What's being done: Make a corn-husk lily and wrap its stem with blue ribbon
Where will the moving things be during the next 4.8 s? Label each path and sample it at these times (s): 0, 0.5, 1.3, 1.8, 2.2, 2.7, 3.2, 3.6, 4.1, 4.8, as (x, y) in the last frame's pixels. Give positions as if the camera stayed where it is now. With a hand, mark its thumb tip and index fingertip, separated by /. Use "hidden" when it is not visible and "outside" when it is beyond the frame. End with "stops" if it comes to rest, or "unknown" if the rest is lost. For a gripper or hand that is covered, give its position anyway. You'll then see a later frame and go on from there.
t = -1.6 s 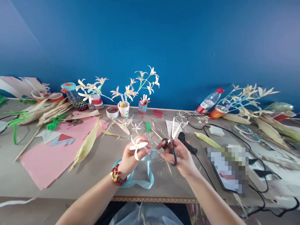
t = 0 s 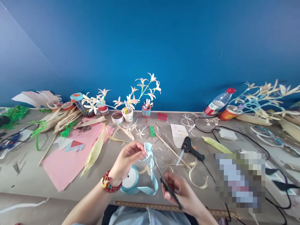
corn-husk lily with ribbon-wrapped stem: (144, 167) (139, 163) (138, 162) (137, 162) (138, 161) (138, 161) (137, 163) stops
black-handled scissors: (164, 181) (176, 181) (179, 171) (179, 173) (180, 172) (181, 173) (181, 174) (181, 175) (182, 176) (183, 178)
left hand: (146, 152)/(143, 152) (145, 157)/(145, 158) (150, 163)/(156, 163) (153, 162)/(157, 156) (153, 165)/(155, 163) (154, 167)/(156, 167) (152, 168)/(157, 170) (151, 172)/(158, 171) (151, 174)/(159, 173) (151, 171)/(161, 173)
right hand: (166, 193)/(168, 188) (178, 200)/(184, 188) (183, 185)/(192, 177) (183, 186)/(192, 178) (184, 186)/(195, 177) (186, 186)/(195, 177) (188, 188)/(197, 178) (188, 190)/(197, 180) (189, 191)/(197, 181) (192, 193)/(199, 180)

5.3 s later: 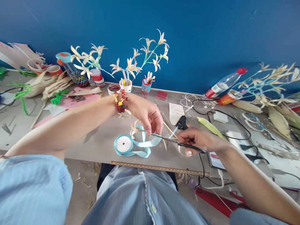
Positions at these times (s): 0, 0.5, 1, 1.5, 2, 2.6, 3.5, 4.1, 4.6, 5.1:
corn-husk lily with ribbon-wrapped stem: (135, 130) (136, 128) (140, 111) (139, 117) (139, 118) (139, 120) (141, 120) stops
black-handled scissors: (177, 143) (177, 143) (169, 141) (164, 143) (163, 142) (164, 143) (165, 144) stops
left hand: (149, 136)/(159, 136) (157, 130)/(154, 133) (150, 124)/(150, 121) (148, 125)/(148, 125) (149, 126)/(149, 126) (149, 128)/(148, 127) (148, 126)/(148, 125) stops
right hand: (184, 154)/(192, 146) (180, 155)/(191, 146) (170, 152)/(179, 147) (169, 155)/(170, 152) (172, 153)/(166, 152) (172, 154)/(172, 153) (172, 156)/(173, 151) (170, 156)/(175, 150) (172, 157)/(175, 151) (170, 156)/(177, 150)

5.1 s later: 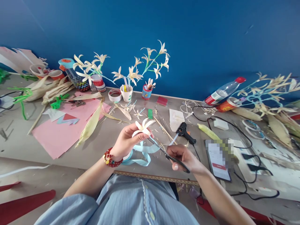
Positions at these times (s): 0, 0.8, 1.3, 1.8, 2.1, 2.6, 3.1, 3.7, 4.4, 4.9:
black-handled scissors: (167, 154) (166, 155) (167, 156) (167, 155) (167, 155) (167, 154) (167, 154) (166, 156) (162, 158) (159, 160)
left hand: (149, 135)/(149, 134) (150, 136)/(151, 136) (150, 138)/(152, 137) (151, 140)/(152, 139) (151, 140)/(153, 138) (151, 138)/(152, 137) (151, 137)/(152, 136) (158, 146)/(155, 147) (155, 147)/(152, 149) (153, 146)/(151, 152)
right hand: (172, 168)/(178, 160) (176, 172)/(172, 167) (179, 173)/(165, 166) (179, 173)/(163, 165) (178, 171)/(171, 166) (177, 171)/(176, 162) (174, 170)/(177, 160) (172, 169)/(170, 164) (167, 168)/(162, 166) (164, 168)/(160, 168)

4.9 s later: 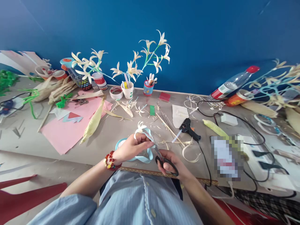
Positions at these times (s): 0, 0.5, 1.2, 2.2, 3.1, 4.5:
black-handled scissors: (160, 157) (161, 158) (162, 159) (156, 158) (156, 155) (160, 120)
spool of light blue ribbon: (120, 145) (120, 145) (120, 145) (120, 145) (120, 145) (113, 146)
left hand: (153, 142)/(152, 148) (153, 144)/(150, 149) (153, 146)/(150, 149) (151, 150)/(147, 152) (150, 145)/(145, 147) (123, 139)/(125, 142)
right hand: (165, 165)/(162, 165) (167, 167)/(158, 166) (165, 167)/(158, 169) (159, 167)/(154, 171) (157, 159)/(154, 165) (161, 127)/(164, 126)

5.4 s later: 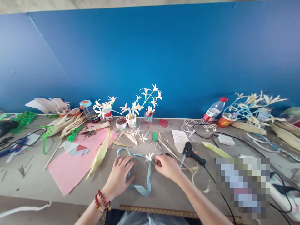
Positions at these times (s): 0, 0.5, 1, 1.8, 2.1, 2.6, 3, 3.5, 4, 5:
corn-husk lily with ribbon-wrapped stem: (150, 157) (168, 143) (166, 149) (154, 150) (159, 149) (151, 149) (150, 148) (146, 148) (146, 153) (145, 149)
black hot glue gun: (192, 153) (192, 153) (192, 153) (192, 153) (190, 152) (190, 151) (204, 146) (207, 154) (189, 171) (189, 174)
left hand: (133, 173)/(136, 163) (133, 160)/(138, 158) (165, 157)/(164, 158) (160, 158)/(159, 157) (161, 156)/(159, 154) (158, 156)/(158, 157) (157, 155)/(158, 156) (156, 153)/(156, 152) (156, 155)/(156, 155) (156, 154)/(155, 155)
right hand: (158, 164)/(158, 166) (167, 151)/(168, 155) (165, 159)/(168, 163) (185, 158)/(183, 157) (196, 159)/(193, 153) (195, 157)/(193, 153) (204, 146)/(199, 143) (199, 160)/(193, 162) (184, 175)/(182, 183) (180, 177)/(179, 177)

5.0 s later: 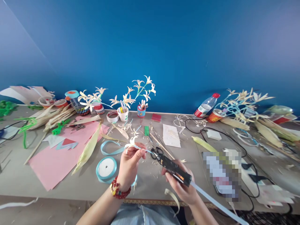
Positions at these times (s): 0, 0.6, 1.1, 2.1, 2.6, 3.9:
black hot glue gun: (175, 169) (178, 173) (178, 174) (174, 168) (178, 167) (180, 170)
left hand: (144, 149)/(143, 150) (143, 150)/(144, 151) (143, 150)/(144, 151) (146, 153)/(147, 154) (146, 153)/(146, 154) (147, 153)/(147, 160)
right hand: (167, 171)/(166, 171) (170, 173)/(168, 170) (168, 176)/(167, 174) (167, 172)/(166, 172) (170, 172)/(167, 171) (171, 175)/(170, 175)

